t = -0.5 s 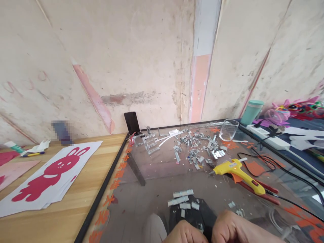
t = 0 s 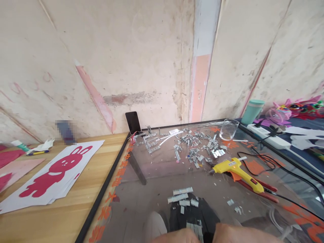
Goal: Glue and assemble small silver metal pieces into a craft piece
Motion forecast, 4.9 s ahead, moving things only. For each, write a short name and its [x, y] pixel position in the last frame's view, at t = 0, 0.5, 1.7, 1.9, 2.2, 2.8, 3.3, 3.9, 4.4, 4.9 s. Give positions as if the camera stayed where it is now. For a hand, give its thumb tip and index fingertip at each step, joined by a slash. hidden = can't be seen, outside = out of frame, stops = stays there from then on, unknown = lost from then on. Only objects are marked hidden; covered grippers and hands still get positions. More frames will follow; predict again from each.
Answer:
single silver metal strip: hidden hidden [204, 214] [203, 211] [201, 208] [200, 209] [201, 211] [205, 217] [208, 221] [209, 219]

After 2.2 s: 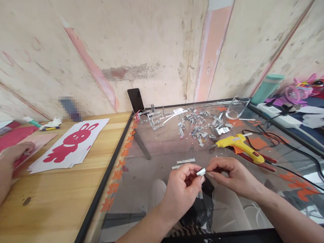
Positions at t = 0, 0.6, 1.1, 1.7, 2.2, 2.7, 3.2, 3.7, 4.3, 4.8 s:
single silver metal strip: [201, 172] [201, 172] [202, 174] [205, 178] [208, 180] [209, 179] [205, 175] [206, 178] [208, 184] [181, 155]
left hand: [203, 178]/[203, 173] [206, 173]/[202, 173] [207, 174]/[202, 176] [211, 179]/[207, 180] [210, 180]/[208, 182] [210, 180]/[208, 180] [208, 176]/[203, 174] [212, 179]/[206, 176] [213, 186]/[207, 185] [180, 160]/[182, 155]
right hand: [207, 173]/[207, 178] [208, 173]/[208, 178] [208, 173]/[208, 178] [208, 174]/[213, 181] [210, 176]/[217, 184] [211, 175]/[216, 182] [212, 175]/[210, 179] [212, 178]/[214, 184] [212, 183]/[219, 189] [212, 164]/[213, 169]

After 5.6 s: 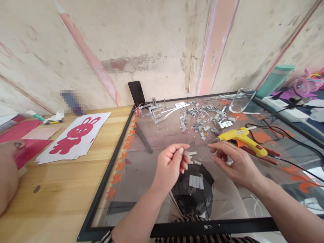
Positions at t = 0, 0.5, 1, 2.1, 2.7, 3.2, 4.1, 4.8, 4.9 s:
single silver metal strip: [181, 151] [210, 168] [205, 168] [219, 187] [212, 183] [209, 181] [210, 180] [208, 184] [208, 183]
left hand: [187, 149]/[189, 149] [207, 169]/[207, 166] [207, 170]/[207, 179] [202, 180]/[204, 186] [174, 146]/[173, 140] [197, 190]/[194, 182] [199, 188]/[196, 183] [202, 194]/[195, 183] [203, 195]/[196, 182]
right hand: [213, 158]/[208, 149] [208, 172]/[207, 169] [211, 172]/[203, 165] [220, 187]/[220, 189] [219, 184]/[215, 185] [212, 183]/[222, 188] [215, 184]/[211, 181] stops

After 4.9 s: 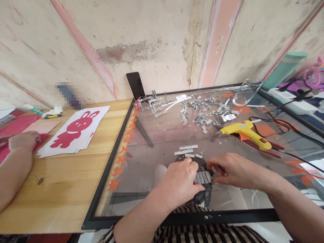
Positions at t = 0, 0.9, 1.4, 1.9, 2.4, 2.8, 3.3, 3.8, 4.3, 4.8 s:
single silver metal strip: [209, 176] [207, 178] [209, 178] [201, 159] [194, 151] [197, 154] [199, 158] [198, 157] [200, 158] [201, 160]
panel of joined silver strips: [201, 178] [202, 178] [204, 179] [194, 159] [189, 154] [190, 156] [193, 158] [192, 158] [194, 159] [195, 160]
left hand: [203, 187]/[196, 175] [206, 187]/[202, 174] [208, 184]/[204, 176] [202, 169]/[197, 161] [195, 160]/[190, 153] [197, 163]/[192, 155] [200, 166]/[195, 159] [200, 165]/[195, 158] [202, 167]/[197, 159] [203, 168]/[197, 161]
right hand: [217, 179]/[212, 174] [220, 178]/[212, 175] [220, 177]/[213, 177] [212, 165]/[210, 166] [209, 168]/[209, 172] [207, 169]/[208, 175] [210, 176]/[212, 183] [206, 173]/[206, 174] [207, 168]/[208, 172] [206, 165]/[209, 171]

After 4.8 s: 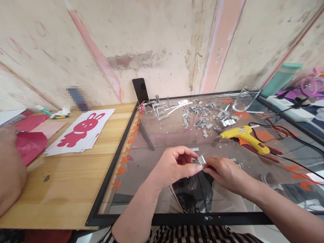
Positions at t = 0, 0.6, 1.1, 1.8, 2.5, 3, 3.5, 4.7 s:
yellow hot glue gun: [244, 134] [244, 134] [244, 134] [244, 134] [244, 134] [242, 133] [255, 120] [237, 141]
single silver metal strip: [201, 160] [200, 160] [202, 160] [193, 148] [208, 170] [208, 174] [210, 177] [210, 177]
panel of joined silver strips: [196, 161] [195, 160] [197, 161] [188, 151] [200, 171] [201, 174] [202, 176] [197, 155]
left hand: [203, 167]/[198, 161] [202, 167]/[197, 160] [203, 168]/[197, 162] [194, 154]/[190, 150] [206, 177]/[204, 170] [205, 178]/[203, 172] [208, 184]/[203, 174] [206, 162]/[198, 150]
right hand: [206, 167]/[209, 174] [211, 164]/[205, 166] [220, 141]/[218, 139] [198, 148]/[196, 144] [230, 186]/[220, 172] [245, 140]/[249, 136] [258, 127]/[253, 121] [239, 152]/[234, 154]

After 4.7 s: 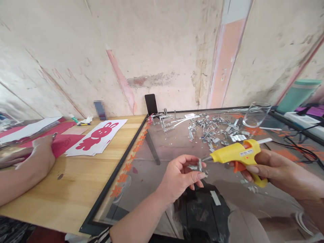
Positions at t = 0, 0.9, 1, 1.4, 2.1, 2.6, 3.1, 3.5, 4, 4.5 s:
yellow hot glue gun: [240, 155] [223, 156] [223, 156] [240, 149] [248, 142] [249, 144] [235, 151] [230, 153] stops
panel of joined silver strips: [197, 167] [209, 176] [207, 175] [201, 169] [197, 156] [195, 147] [196, 157] [193, 158] stops
left hand: [206, 175]/[199, 163] [214, 189]/[214, 174] [213, 186]/[215, 174] [206, 177]/[207, 169] [184, 150]/[183, 146] [199, 156]/[195, 146] [201, 167]/[197, 153] stops
right hand: [246, 168]/[241, 171] [231, 167]/[228, 172] [232, 167]/[227, 173] [247, 155]/[236, 158] [253, 151]/[240, 149] [250, 158]/[239, 156] [236, 164]/[226, 164] [233, 166]/[225, 168] [232, 165]/[224, 169] [233, 166]/[227, 170]

